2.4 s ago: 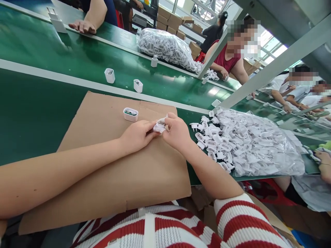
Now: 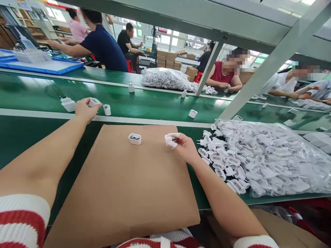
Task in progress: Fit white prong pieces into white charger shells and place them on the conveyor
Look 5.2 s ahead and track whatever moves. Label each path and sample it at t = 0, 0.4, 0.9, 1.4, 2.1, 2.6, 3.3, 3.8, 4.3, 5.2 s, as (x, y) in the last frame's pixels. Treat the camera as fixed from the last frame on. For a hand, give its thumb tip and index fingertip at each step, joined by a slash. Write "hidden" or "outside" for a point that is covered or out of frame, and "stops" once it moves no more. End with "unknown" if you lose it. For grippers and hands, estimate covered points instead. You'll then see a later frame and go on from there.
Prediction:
white charger shell: (94, 103) (154, 147) (153, 154) (151, 155) (121, 116) (98, 107) stops
white prong piece: (170, 141) (162, 143) (148, 150) (147, 152) (118, 112) (95, 104) stops
white charger shell: (107, 110) (107, 110) (107, 110) (107, 110) (107, 110) (118, 115) (132, 121) (158, 151) (156, 152) (155, 154)
white prong piece: hidden hidden hidden hidden (200, 143) (192, 138) (176, 137) (169, 147) (160, 148) (157, 151)
left hand: (107, 102)/(97, 101) (162, 156)/(156, 144) (161, 160)/(158, 158) (161, 160)/(156, 160) (130, 119)/(123, 113) (82, 99)/(64, 99) (128, 126)/(127, 120) (161, 159)/(161, 150) (159, 158)/(162, 151) (160, 158)/(160, 157)
right hand: (167, 143)/(167, 137) (167, 142)/(168, 135) (162, 153)/(158, 150) (165, 154)/(162, 159) (199, 154)/(197, 142) (196, 141)/(193, 139) (174, 136)/(176, 135) (168, 150)/(167, 140) (162, 153)/(162, 146) (163, 153)/(156, 154)

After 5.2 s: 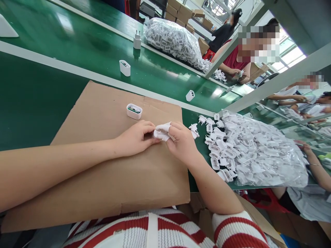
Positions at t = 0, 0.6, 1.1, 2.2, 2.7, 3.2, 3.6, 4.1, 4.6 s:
white charger shell: (159, 135) (167, 130) (135, 71) (71, 26) stops
white prong piece: (161, 132) (163, 124) (132, 67) (59, 17) stops
white charger shell: (125, 68) (125, 68) (125, 68) (167, 135) (165, 134) (167, 136) (171, 137) (157, 77) (138, 71)
white prong piece: hidden hidden (205, 130) (231, 128) (177, 131) (175, 134) (183, 140) (161, 72) (139, 63)
white charger shell: (190, 95) (190, 95) (190, 95) (190, 95) (190, 95) (190, 95) (190, 95) (190, 95) (132, 60)
white prong piece: hidden hidden hidden hidden hidden hidden hidden (193, 124) (187, 118)
left hand: (162, 139)/(161, 138) (161, 130)/(158, 127) (133, 76)/(128, 66) (165, 146)/(172, 124) (166, 141)/(164, 136) (167, 141)/(164, 138) (168, 141)/(162, 138) (151, 84)/(148, 77) (128, 69)/(112, 55)
right hand: (166, 134)/(158, 134) (172, 133)/(175, 115) (196, 133)/(191, 124) (179, 124)/(177, 118) (169, 134)/(165, 133) (174, 137)/(170, 139) (170, 135)/(165, 130) (196, 128)/(195, 121) (189, 119)/(186, 111)

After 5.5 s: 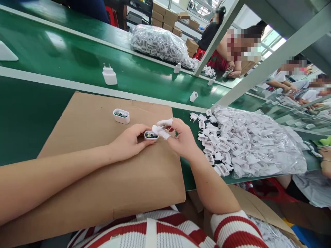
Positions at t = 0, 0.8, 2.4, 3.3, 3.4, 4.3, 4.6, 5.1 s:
white charger shell: (151, 136) (146, 137) (152, 98) (19, 48) stops
white prong piece: (158, 130) (155, 132) (147, 91) (108, 66) stops
white charger shell: (193, 96) (193, 96) (193, 96) (155, 83) (156, 85) (156, 132) stops
white prong piece: hidden hidden hidden (176, 115) (179, 115) (161, 127) (160, 128) (159, 130)
left hand: (155, 140)/(154, 133) (156, 143)/(154, 136) (154, 104)/(147, 97) (158, 89)/(153, 83) (156, 92)/(154, 86) (161, 138)/(158, 135) (162, 138)/(157, 137) (161, 139)/(155, 137)
right hand: (160, 132)/(158, 127) (156, 136)/(155, 130) (183, 114)/(189, 105) (171, 116)/(168, 112) (170, 117)/(170, 114) (166, 133)/(165, 137) (167, 135)/(162, 137) (168, 134)/(166, 135)

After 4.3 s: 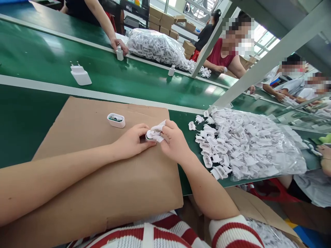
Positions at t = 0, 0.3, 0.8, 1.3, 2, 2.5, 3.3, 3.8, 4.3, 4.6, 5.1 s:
white charger shell: (151, 136) (150, 137) (151, 139) (155, 140) (153, 144) (156, 129) (141, 90) stops
white prong piece: (154, 133) (153, 133) (152, 135) (156, 135) (152, 130) (152, 119) (138, 82) stops
white charger shell: (116, 121) (116, 121) (116, 121) (116, 121) (116, 121) (116, 121) (116, 121) (133, 130) (142, 141) (139, 142) (139, 143)
white prong piece: hidden hidden hidden hidden hidden hidden (175, 126) (165, 136) (153, 131) (147, 139) (143, 139)
left hand: (156, 142)/(154, 139) (158, 143)/(153, 141) (157, 143)/(151, 141) (156, 141)/(151, 126) (154, 138)/(157, 136) (156, 128)/(153, 123) unknown
right hand: (161, 138)/(161, 141) (163, 139)/(157, 141) (164, 138)/(162, 139) (160, 138)/(157, 137) (151, 145)/(148, 128) (161, 134)/(166, 113) (172, 122)/(173, 123) (159, 142)/(158, 131) (153, 142)/(154, 130) (151, 140)/(147, 136) (147, 141)/(139, 140)

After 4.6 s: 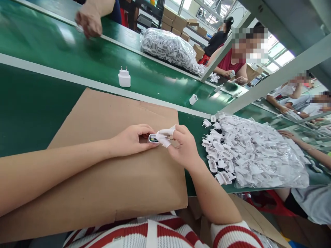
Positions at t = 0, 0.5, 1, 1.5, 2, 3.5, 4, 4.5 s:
white charger shell: (154, 138) (154, 139) (153, 139) (157, 139) (156, 142) (132, 70) (125, 67) (125, 67)
white prong piece: (161, 136) (157, 136) (156, 136) (158, 135) (163, 141) (133, 63) (122, 59) (122, 59)
white charger shell: (193, 99) (193, 99) (193, 99) (193, 99) (193, 99) (193, 99) (148, 76) (170, 121)
white prong piece: hidden hidden hidden hidden hidden hidden (195, 120) (186, 119)
left hand: (158, 146)/(158, 140) (158, 145)/(156, 142) (158, 145)/(154, 143) (159, 146)/(154, 144) (158, 146)/(154, 143) (129, 78)/(118, 65) (149, 86)/(138, 71) (165, 126)/(166, 116)
right hand: (163, 138)/(159, 133) (159, 138)/(152, 136) (160, 139)/(153, 139) (160, 139)/(158, 143) (162, 136)/(154, 134) (197, 124)/(201, 120) (193, 123)/(194, 117) (184, 120)/(182, 114)

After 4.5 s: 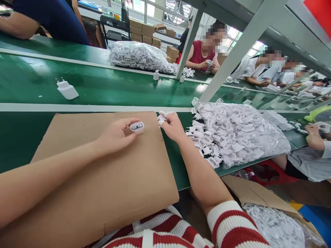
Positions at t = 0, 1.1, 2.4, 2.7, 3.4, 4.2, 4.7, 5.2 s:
white charger shell: (137, 127) (133, 141) (116, 93) (111, 95) (95, 94) stops
white prong piece: (162, 119) (139, 137) (113, 90) (108, 91) (90, 88) stops
white charger shell: (195, 101) (195, 101) (195, 101) (195, 101) (159, 95) (134, 141) stops
white prong piece: hidden hidden hidden (180, 120) hidden (141, 134) (138, 136) (142, 133)
left hand: (140, 132)/(141, 122) (142, 144)/(139, 142) (124, 98)/(114, 97) (118, 100)/(105, 94) (160, 101)/(157, 91) (140, 148)/(139, 142) (137, 150)/(142, 137) (139, 148)/(141, 139)
right hand: (161, 121)/(158, 116) (143, 138)/(139, 141) (187, 125)/(190, 120) (183, 126)/(178, 123) unknown

